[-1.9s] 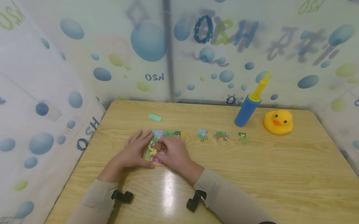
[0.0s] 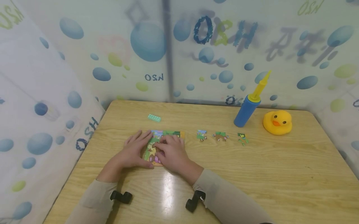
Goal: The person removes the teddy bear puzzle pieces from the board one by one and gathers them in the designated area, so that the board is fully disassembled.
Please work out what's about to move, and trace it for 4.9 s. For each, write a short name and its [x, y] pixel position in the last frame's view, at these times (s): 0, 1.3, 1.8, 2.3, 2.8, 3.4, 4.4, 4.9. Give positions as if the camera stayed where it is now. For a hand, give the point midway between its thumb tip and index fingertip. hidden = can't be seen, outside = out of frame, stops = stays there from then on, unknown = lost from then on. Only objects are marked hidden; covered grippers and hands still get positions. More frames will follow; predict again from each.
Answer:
puzzle piece with bear paw and yellow patch: [155, 146] [163, 144] [188, 150] [201, 153] stops
right hand: [151, 149] [162, 143] [186, 151] [198, 156] [198, 156] [198, 155] [180, 151] [162, 149]

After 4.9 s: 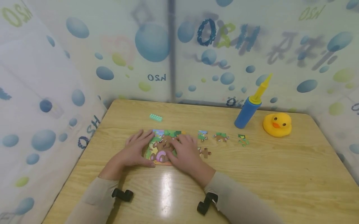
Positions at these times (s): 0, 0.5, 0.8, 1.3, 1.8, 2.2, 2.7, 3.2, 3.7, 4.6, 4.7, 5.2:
brown bear face puzzle piece: [167, 145] [167, 145] [167, 145] [167, 145] [168, 143] [167, 144] [166, 144] [173, 146] [191, 148] [214, 150] [216, 151] [224, 154]
right hand: [164, 148] [160, 143] [160, 144] [159, 146] [160, 147] [159, 146] [163, 146] [170, 149] [187, 149] [212, 155] [214, 155] [222, 157]

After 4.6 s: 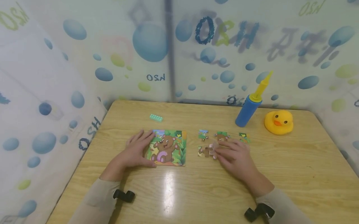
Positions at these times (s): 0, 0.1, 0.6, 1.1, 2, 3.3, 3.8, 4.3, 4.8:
brown bear face puzzle piece: [215, 149] [217, 150] [225, 153] stops
right hand: [213, 154] [215, 155] [223, 157] [223, 155] [223, 154] [177, 151] [174, 152] stops

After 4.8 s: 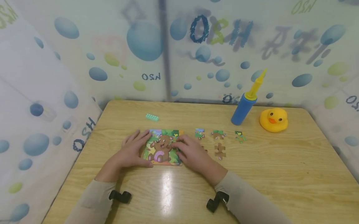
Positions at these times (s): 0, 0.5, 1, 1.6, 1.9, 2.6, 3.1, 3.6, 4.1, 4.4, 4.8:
puzzle piece with bear paw and green leaves: [174, 146] [175, 144] [176, 144] [177, 143] [178, 143] [199, 147] [219, 148] [237, 151] [241, 154] stops
right hand: [170, 149] [172, 147] [175, 147] [176, 145] [178, 146] [199, 152] [219, 152] [236, 156] [242, 159] stops

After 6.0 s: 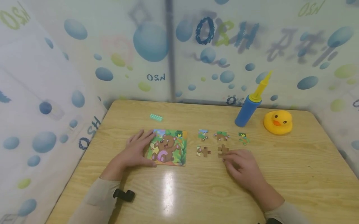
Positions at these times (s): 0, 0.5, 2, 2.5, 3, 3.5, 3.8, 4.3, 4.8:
yellow and pink corner puzzle piece with bear foot: [155, 157] [155, 157] [155, 157] [155, 157] [156, 156] [155, 156] [156, 155] [159, 154] [174, 158]
right hand: [221, 161] [196, 163] [153, 153] [153, 155] [153, 155] [154, 157] [153, 158] [158, 156] [173, 160]

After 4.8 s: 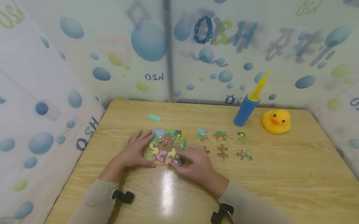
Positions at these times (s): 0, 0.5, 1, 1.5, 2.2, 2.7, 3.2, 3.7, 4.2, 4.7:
yellow and pink corner puzzle piece with bear foot: [173, 158] [191, 168] [202, 174] [202, 173] [202, 173] hidden hidden hidden hidden hidden
right hand: [172, 160] [190, 170] [200, 175] [201, 176] [201, 178] [191, 169] [173, 161] [161, 156] stops

